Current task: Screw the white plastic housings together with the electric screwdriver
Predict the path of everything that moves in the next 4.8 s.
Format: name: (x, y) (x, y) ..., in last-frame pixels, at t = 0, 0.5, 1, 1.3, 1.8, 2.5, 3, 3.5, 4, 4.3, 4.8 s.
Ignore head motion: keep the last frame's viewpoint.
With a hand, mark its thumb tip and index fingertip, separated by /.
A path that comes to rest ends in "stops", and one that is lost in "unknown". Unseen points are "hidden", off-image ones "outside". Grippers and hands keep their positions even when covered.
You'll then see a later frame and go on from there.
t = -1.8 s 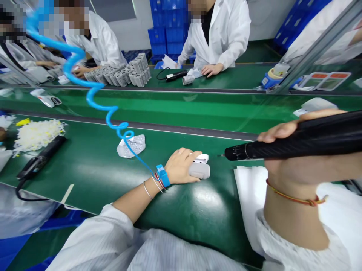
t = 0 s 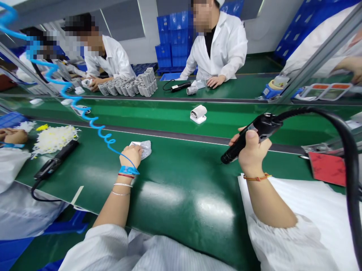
black electric screwdriver: (251, 137) (253, 136) (255, 136) (262, 140) (262, 141) (256, 142) (252, 143) (255, 145) (246, 149) stops
left hand: (141, 150)/(140, 151) (167, 150)/(165, 152) (203, 157)/(203, 158) (203, 158)/(202, 159) (196, 151)/(196, 152) (207, 165)/(202, 162) (208, 165)/(203, 164) (184, 139)/(184, 137) (188, 154)/(188, 150) (191, 152)/(189, 153) (181, 155)/(178, 155)
right hand: (250, 130)/(241, 130) (254, 127)/(243, 129) (258, 129)/(245, 129) (290, 137)/(253, 132) (292, 138)/(253, 132) (281, 138)/(244, 133) (271, 143)/(238, 134) (294, 135)/(259, 136) (278, 141)/(254, 142) (278, 141)/(253, 142) (281, 146)/(252, 141)

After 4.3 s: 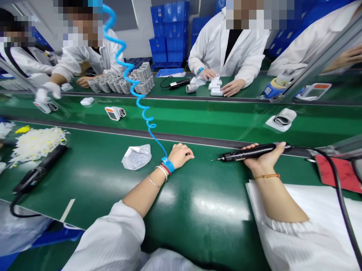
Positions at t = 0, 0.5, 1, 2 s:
left hand: (194, 157)/(192, 157) (183, 160)/(180, 160) (189, 163)/(186, 157) (175, 145)/(171, 142)

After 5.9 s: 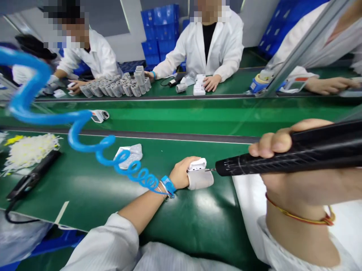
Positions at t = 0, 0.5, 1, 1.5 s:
black electric screwdriver: (300, 152) (286, 144) stops
white housing with grey cuff: (199, 175) (202, 180) stops
left hand: (200, 174)/(201, 160) (203, 179)/(205, 166) stops

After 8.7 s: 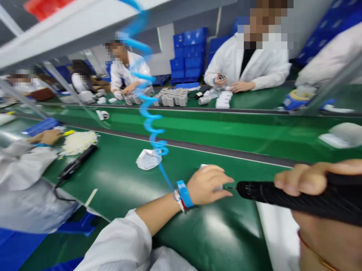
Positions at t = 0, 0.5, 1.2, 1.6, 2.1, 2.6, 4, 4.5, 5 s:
black electric screwdriver: hidden hidden (329, 174) (328, 174) (319, 169) (318, 169) hidden hidden hidden
white housing with grey cuff: (208, 169) (218, 183) (227, 195) (229, 196) (231, 195) (234, 195) (235, 136) stops
left hand: (232, 195)/(231, 179) (213, 200)/(219, 165) (227, 207)/(226, 182) (228, 208)/(228, 183) (229, 208)/(229, 183) (229, 207)/(229, 182) (176, 159)/(175, 155) (152, 160)/(152, 162) (152, 158)/(152, 159)

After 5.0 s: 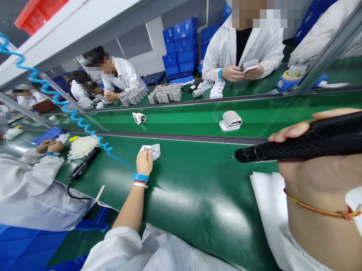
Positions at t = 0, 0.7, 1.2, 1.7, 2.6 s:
black electric screwdriver: hidden (336, 122) (322, 126) (324, 125) (296, 140)
left hand: (151, 152)/(152, 154) (168, 159)/(170, 159) (170, 159)/(171, 160) (170, 159)/(171, 160) (208, 169)/(207, 171)

